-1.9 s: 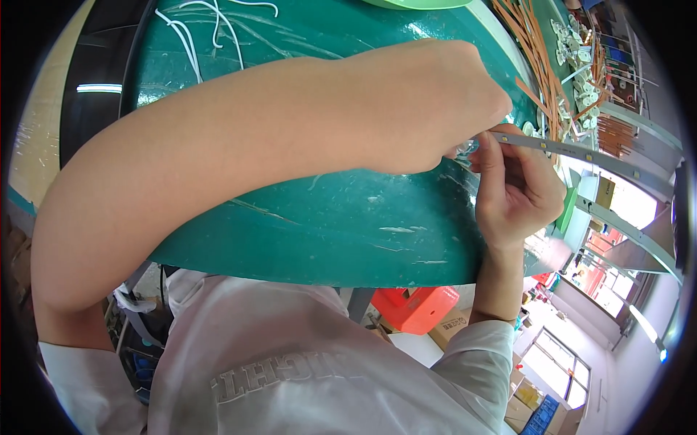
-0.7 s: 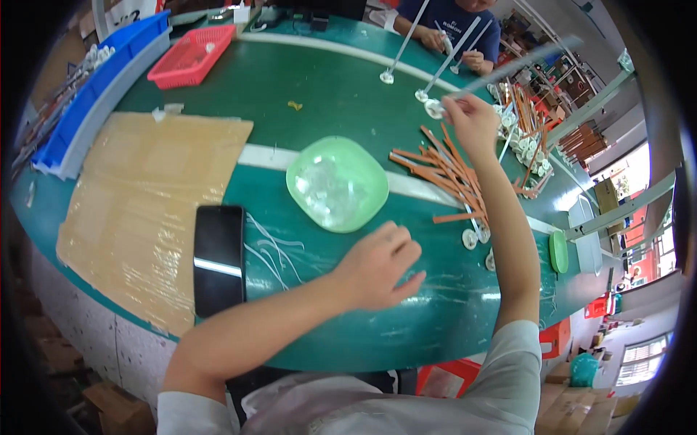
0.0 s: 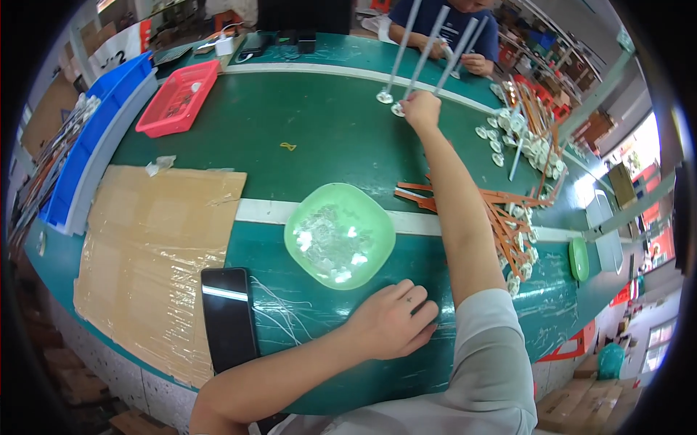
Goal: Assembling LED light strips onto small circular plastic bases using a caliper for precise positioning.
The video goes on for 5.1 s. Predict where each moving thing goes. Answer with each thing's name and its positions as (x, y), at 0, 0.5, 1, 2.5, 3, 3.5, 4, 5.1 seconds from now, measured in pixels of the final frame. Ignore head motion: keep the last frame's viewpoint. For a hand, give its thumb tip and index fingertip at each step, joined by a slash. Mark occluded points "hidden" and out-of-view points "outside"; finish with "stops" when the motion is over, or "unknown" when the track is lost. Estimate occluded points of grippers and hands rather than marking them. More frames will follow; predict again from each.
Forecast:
LED strip with round white base: hidden hidden hidden (476, 260) (496, 289) (483, 305) (461, 304) (465, 305)
left hand: (432, 327)/(424, 315) (423, 324)/(421, 310) (420, 321)/(419, 312) (426, 317)/(428, 313) (415, 325)/(423, 305) (413, 345)/(427, 324) (410, 343)/(427, 311) (421, 343)/(419, 330)
right hand: (401, 103)/(408, 103) (447, 140)/(446, 137) (517, 227)/(516, 221) (449, 312)/(452, 298) (455, 308)/(453, 299) (444, 322)/(443, 316) (434, 316)/(431, 305) (433, 320)/(435, 306)

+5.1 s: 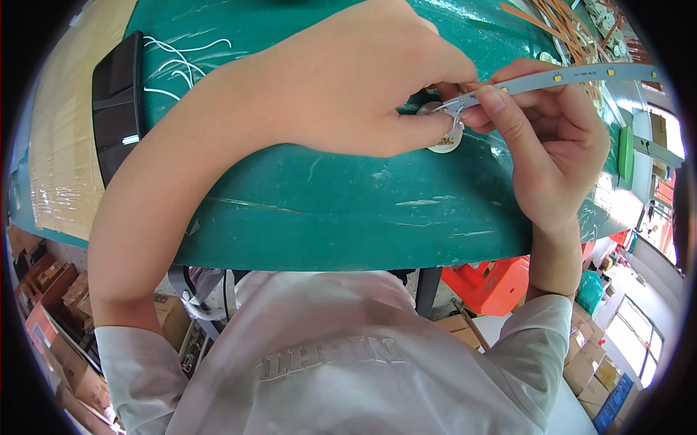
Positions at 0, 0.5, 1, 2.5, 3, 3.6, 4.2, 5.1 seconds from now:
LED strip with round white base: (558, 77) (548, 89) (518, 94) (433, 188) (396, 230) (555, 204) hidden hidden
left hand: (461, 134)/(456, 107) (446, 132)/(455, 94) (450, 136)/(493, 90) (430, 129)/(479, 78) (428, 132)/(476, 78) (432, 127)/(472, 70) unknown
right hand: (488, 92)/(490, 65) (485, 101)/(487, 70) (488, 106)/(490, 86) (485, 110)/(485, 91) (483, 114)/(482, 95) (468, 109)/(465, 99) (481, 114)/(487, 108) unknown

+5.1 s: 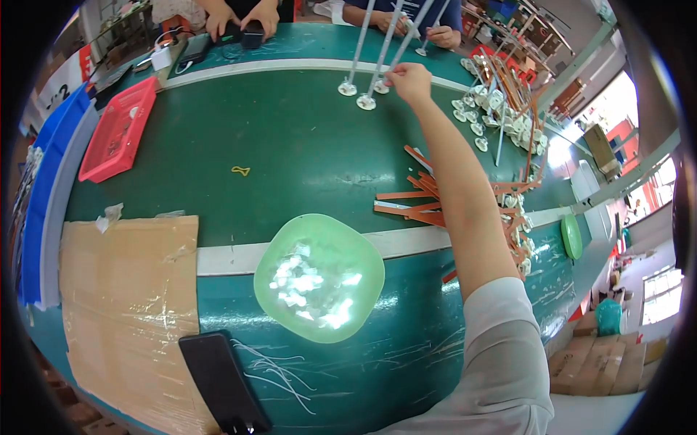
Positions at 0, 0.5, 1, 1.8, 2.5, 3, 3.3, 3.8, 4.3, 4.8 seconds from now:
LED strip with round white base: hidden hidden hidden hidden (599, 209) (518, 334) (488, 351) (471, 335) (454, 344) (454, 343)
left hand: outside outside/(217, 434) outside/(224, 433) (222, 429)/(218, 426) outside (417, 371)/(416, 343) (406, 373)/(410, 362) (393, 369)/(421, 338) (403, 381)/(422, 359) (411, 379)/(417, 363)
right hand: (385, 74)/(389, 75) (406, 72)/(422, 68) (424, 104)/(414, 98) (514, 224)/(512, 216) (570, 230)/(566, 221) (451, 369)/(451, 361) (426, 380)/(423, 374) (431, 357)/(427, 347) (431, 351)/(426, 342) (426, 352)/(426, 342)

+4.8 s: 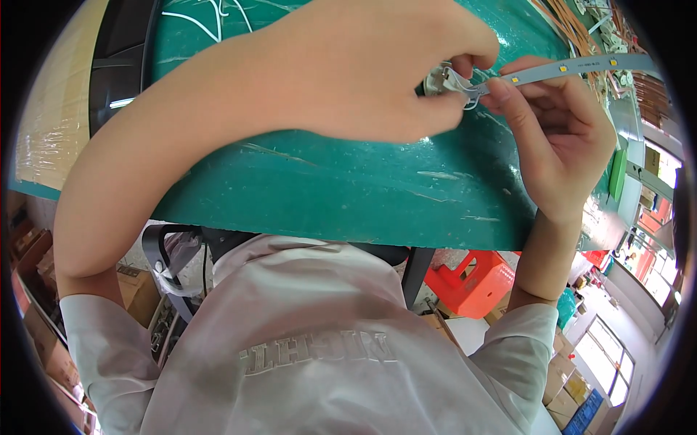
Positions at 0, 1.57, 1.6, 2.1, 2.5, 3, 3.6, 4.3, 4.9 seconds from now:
LED strip with round white base: (563, 69) (537, 76) (539, 78) (527, 94) (531, 91) (515, 81) (585, 108) hidden hidden
left hand: (464, 105)/(484, 76) (451, 115)/(484, 66) (452, 115)/(484, 67) (455, 108)/(467, 75) (450, 106)/(469, 69) (452, 104)/(461, 68) (427, 99)/(464, 41) (141, 181)/(120, 167) (134, 198)/(113, 175)
right hand: (495, 84)/(500, 63) (497, 83)/(505, 65) (496, 84)/(505, 66) (494, 83)/(505, 69) (494, 83)/(505, 65) (493, 86)/(499, 74) (487, 86)/(491, 76) unknown

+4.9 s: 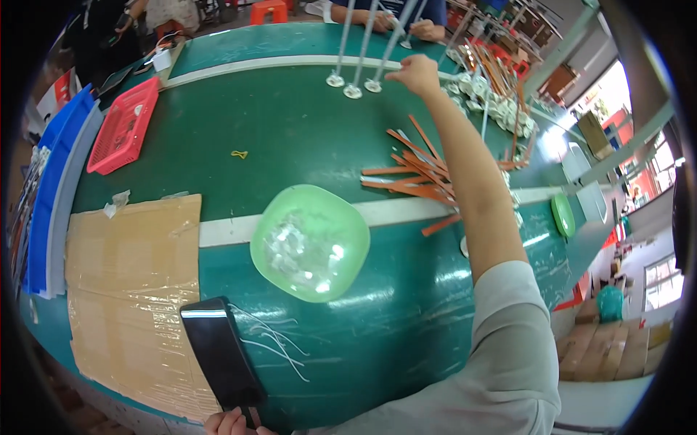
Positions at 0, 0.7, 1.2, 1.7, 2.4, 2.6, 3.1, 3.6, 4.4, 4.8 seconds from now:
LED strip with round white base: (393, 41) (440, 86) (440, 86) (440, 86) hidden hidden hidden hidden hidden hidden
LED strip with round white base: hidden hidden (550, 147) (585, 183) (510, 261) (477, 270) (458, 304) (454, 299) (455, 304) (455, 320)
left hand: (257, 421)/(240, 413) (246, 414)/(243, 411) (253, 423)/(250, 423) (389, 363)/(388, 361) (440, 318)/(439, 306) (422, 319)/(410, 299) (404, 338)/(415, 313) (412, 346)/(414, 325) (407, 345)/(409, 334) (408, 349)/(406, 335)
right hand: (389, 72)/(402, 67) (497, 202)/(489, 192) (522, 177)/(525, 171) (567, 193)/(567, 189) (450, 316)/(450, 303) (440, 310)/(443, 304) (432, 321)/(431, 310) (429, 313)/(423, 305) (429, 318)/(425, 305) (425, 328)/(424, 321)

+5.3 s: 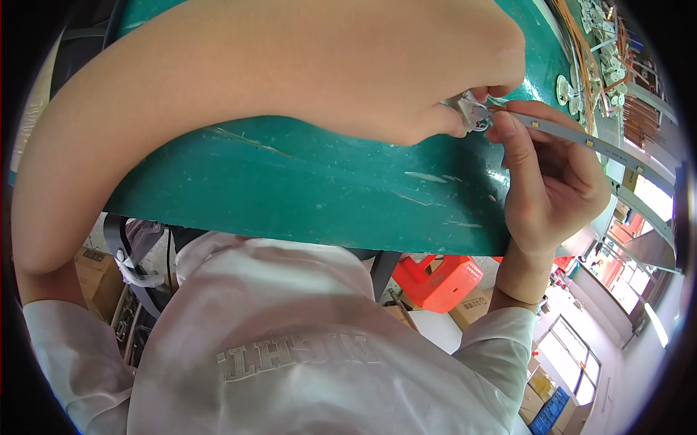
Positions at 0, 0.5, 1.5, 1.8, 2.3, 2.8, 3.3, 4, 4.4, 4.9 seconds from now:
LED strip with round white base: (583, 139) (559, 168) hidden hidden hidden hidden hidden hidden hidden hidden
right hand: (500, 118)/(510, 102) (497, 115)/(509, 100) (494, 105)/(497, 98) (499, 100)/(502, 86) (518, 98)/(520, 88) (524, 90)/(525, 79) unknown

